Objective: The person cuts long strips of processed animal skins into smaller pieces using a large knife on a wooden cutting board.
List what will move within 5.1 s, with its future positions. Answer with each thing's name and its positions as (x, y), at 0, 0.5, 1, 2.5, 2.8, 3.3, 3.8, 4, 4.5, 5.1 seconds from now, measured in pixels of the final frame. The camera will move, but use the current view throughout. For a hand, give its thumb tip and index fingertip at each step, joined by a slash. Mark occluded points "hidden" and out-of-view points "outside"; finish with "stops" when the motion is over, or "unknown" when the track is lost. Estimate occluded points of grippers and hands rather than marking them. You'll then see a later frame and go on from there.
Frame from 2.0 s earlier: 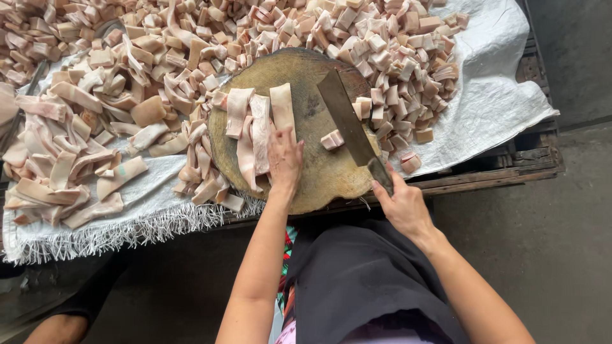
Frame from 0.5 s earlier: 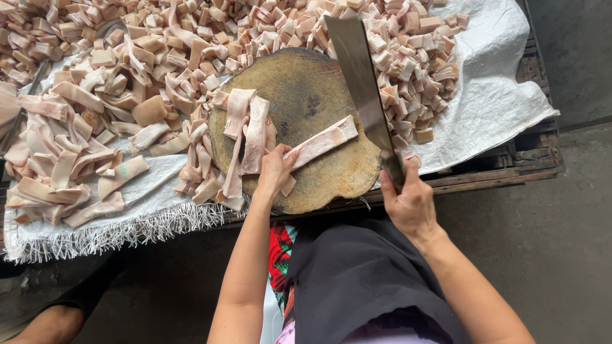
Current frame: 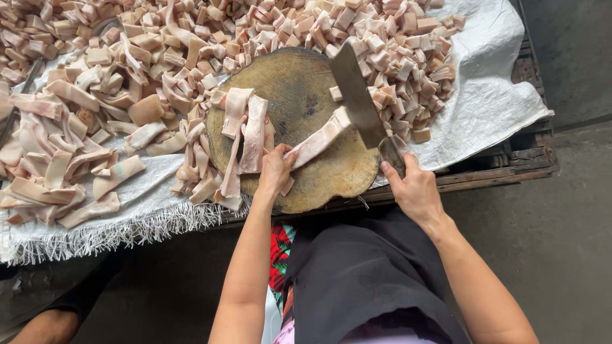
large cleaver knife: (363, 105) (351, 120) (344, 128) (350, 115) (373, 78) (356, 108) (337, 131) (360, 97) (338, 127) (331, 127)
left hand: (296, 152)/(291, 150) (293, 155)/(288, 153) (300, 152)/(296, 151) (315, 145)/(308, 145) (309, 147)/(302, 147) (309, 146)/(302, 146) (307, 151)/(302, 145) (312, 147)/(306, 141) (317, 142)/(310, 139) (317, 144)/(312, 138)
right hand: (385, 164)/(395, 160) (372, 163)/(384, 160) (361, 171)/(377, 170) (371, 168)/(379, 172) (384, 167)/(393, 167) (377, 165)/(387, 171) (361, 172)/(375, 169) (379, 161)/(389, 163) (362, 174)/(373, 169) (356, 172)/(369, 168)

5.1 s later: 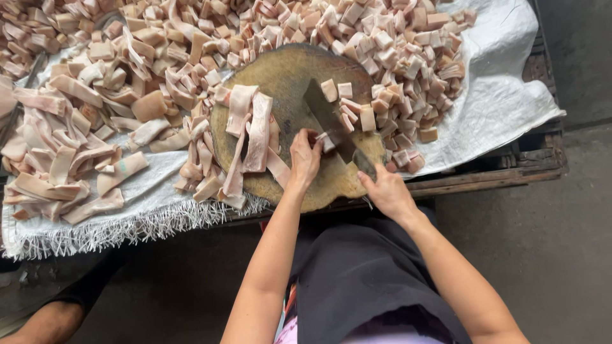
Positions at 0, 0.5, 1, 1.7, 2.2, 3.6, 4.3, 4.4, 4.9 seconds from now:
large cleaver knife: (334, 126) (340, 168) (361, 131) (366, 127) (357, 88) (353, 80) (358, 112) (361, 101) (341, 125)
wide whitish skin strip: (258, 131) (261, 128) (267, 125) (321, 143) (322, 143) (327, 142) (327, 143) (328, 144) (322, 146)
left hand: (320, 143)/(315, 137) (255, 141)/(249, 134) (277, 133)/(267, 118) (305, 138)/(302, 154) (310, 148)/(303, 150) (319, 143)/(310, 144) (319, 138)/(311, 135) (322, 138)/(308, 134) (306, 146)/(301, 141)
right hand: (359, 172)/(371, 169) (375, 211)/(384, 207) (382, 179)/(394, 165) (384, 177)/(396, 169) (385, 171)/(396, 158) (370, 168)/(382, 164) (377, 164)/(386, 160) (381, 160)/(390, 153) (367, 172)/(378, 170)

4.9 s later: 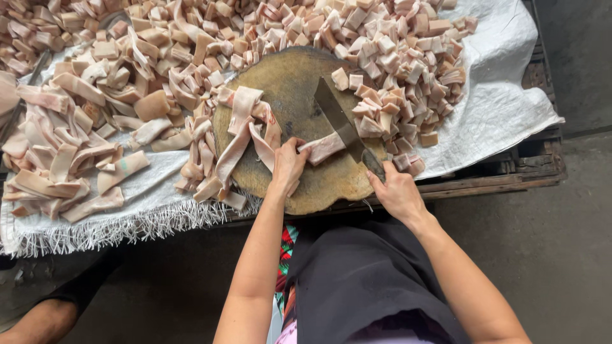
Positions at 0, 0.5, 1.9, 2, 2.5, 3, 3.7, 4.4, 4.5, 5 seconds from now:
large cleaver knife: (343, 126) (350, 77) (367, 75) (374, 77) (361, 106) (340, 142) (329, 137) (351, 164) (366, 134) (413, 33)
smooth pink skin strip: (266, 155) (266, 155) (266, 155) (266, 155) (266, 155) (266, 155) (266, 155) (275, 163) (277, 161) (270, 159)
left hand: (308, 148)/(303, 142) (309, 142)/(307, 134) (316, 147)/(314, 140) (317, 147)/(314, 141) (318, 146)/(312, 141) (314, 146)/(308, 143) (321, 147)/(315, 143) (282, 154)/(257, 145) (281, 153)/(256, 142) (265, 156)/(256, 146)
right hand: (370, 174)/(380, 172) (379, 165)/(391, 152) (388, 163)/(400, 157) (385, 166)/(396, 160) (383, 173)/(392, 170) (364, 187)/(377, 189) (354, 182)/(368, 178) (387, 195)/(400, 189) (397, 167)/(411, 162) (420, 76)/(431, 85)

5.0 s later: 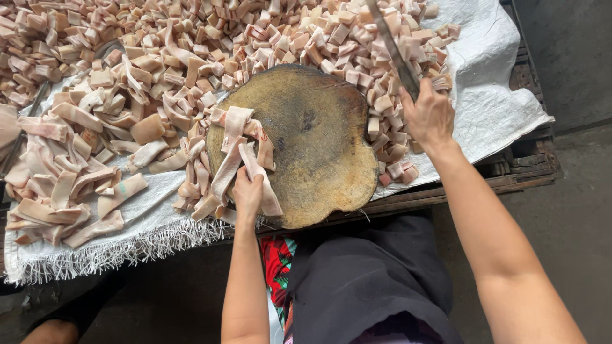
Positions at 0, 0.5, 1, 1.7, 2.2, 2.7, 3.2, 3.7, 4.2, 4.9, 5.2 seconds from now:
large cleaver knife: (392, 48) (362, 130) (362, 129) (364, 127) (344, 108) (342, 106) (338, 133) (326, 148) (325, 154) (324, 155) (326, 110)
smooth pink skin strip: (261, 180) (330, 166) (330, 169) (333, 161) (322, 165) (319, 167) (315, 171) (314, 171) (318, 167) stops
red-spotted skin strip: (265, 146) (258, 137) (253, 140) (245, 167) stops
left hand: (257, 175)/(249, 165) (323, 162)/(320, 149) (290, 157)/(278, 157) (313, 183)/(303, 180) (294, 181)/(288, 174) (299, 178)/(294, 174) (299, 177)/(294, 173) (300, 175)/(296, 171) (307, 170)/(303, 166) (310, 168)/(307, 165) (307, 164)/(306, 156)
right hand: (403, 89)/(415, 97) (378, 182)/(392, 178) (380, 183)/(393, 176) (380, 181)/(391, 177) (370, 188)/(380, 186) (370, 177)/(381, 173) (364, 185)/(374, 191) (352, 192)/(364, 189) (348, 196)/(362, 193) (352, 200)/(364, 194) (358, 190)/(368, 188)

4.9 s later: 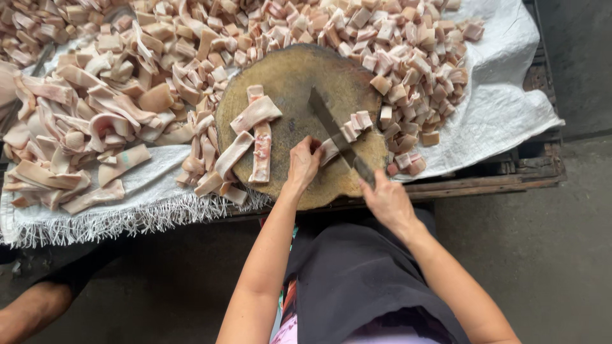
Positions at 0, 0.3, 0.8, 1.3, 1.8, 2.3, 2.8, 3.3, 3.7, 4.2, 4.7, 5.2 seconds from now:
large cleaver knife: (338, 134) (348, 84) (337, 115) (348, 156) (358, 132) (361, 130) (347, 84) (350, 78) (345, 124) (333, 136) (345, 129) (338, 96)
short folded skin strip: (255, 115) (255, 115) (255, 115) (258, 107) (296, 140) (324, 153) (328, 140) (328, 142) (327, 147) (324, 149) (324, 151) (332, 144)
left hand: (321, 147)/(318, 144) (318, 143)/(317, 135) (320, 151)/(317, 144) (251, 122)/(243, 102) (314, 143)/(308, 116) (318, 168)/(302, 158) (311, 144)/(307, 141) (314, 143)/(311, 140) (313, 143)/(311, 141) (314, 140)/(310, 139) (309, 153)/(323, 138) (328, 159)/(318, 137)
right hand: (362, 181)/(374, 177) (372, 168)/(381, 168) (362, 175)/(371, 176) (380, 198)/(391, 195) (379, 179)/(392, 164) (376, 178)/(387, 167) (367, 162)/(375, 156) (374, 157)/(383, 148) (368, 170)/(378, 167) (351, 180)/(363, 171) (367, 177)/(378, 173) (360, 178)/(369, 169)

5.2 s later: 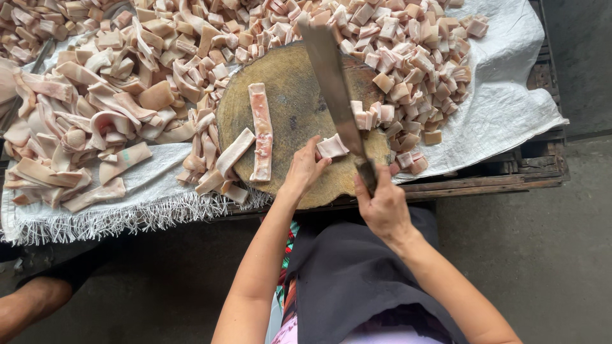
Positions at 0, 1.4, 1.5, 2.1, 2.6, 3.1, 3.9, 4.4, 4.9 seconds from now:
large cleaver knife: (338, 98) (357, 118) (358, 131) (360, 130) (361, 129) (361, 99) (345, 76) (370, 96) (349, 118)
narrow pale skin strip: (234, 151) (235, 153) (232, 154) (320, 150) (309, 150) (319, 140) (316, 140) (321, 147) (326, 143)
left hand: (328, 162)/(318, 139) (238, 170)/(218, 162) (238, 168)/(224, 168) (301, 131)/(299, 127) (291, 167)/(287, 168) (295, 151)/(293, 146) (297, 151)/(294, 146) (311, 153)/(310, 147) (313, 148)/(308, 143)
right hand: (359, 181)/(369, 172) (382, 171)/(392, 165) (382, 179)/(391, 171) (377, 181)/(391, 164) (378, 178)/(390, 165) (381, 167)/(389, 160) (364, 155)/(373, 155) (383, 156)/(394, 153) (371, 166)/(380, 168)

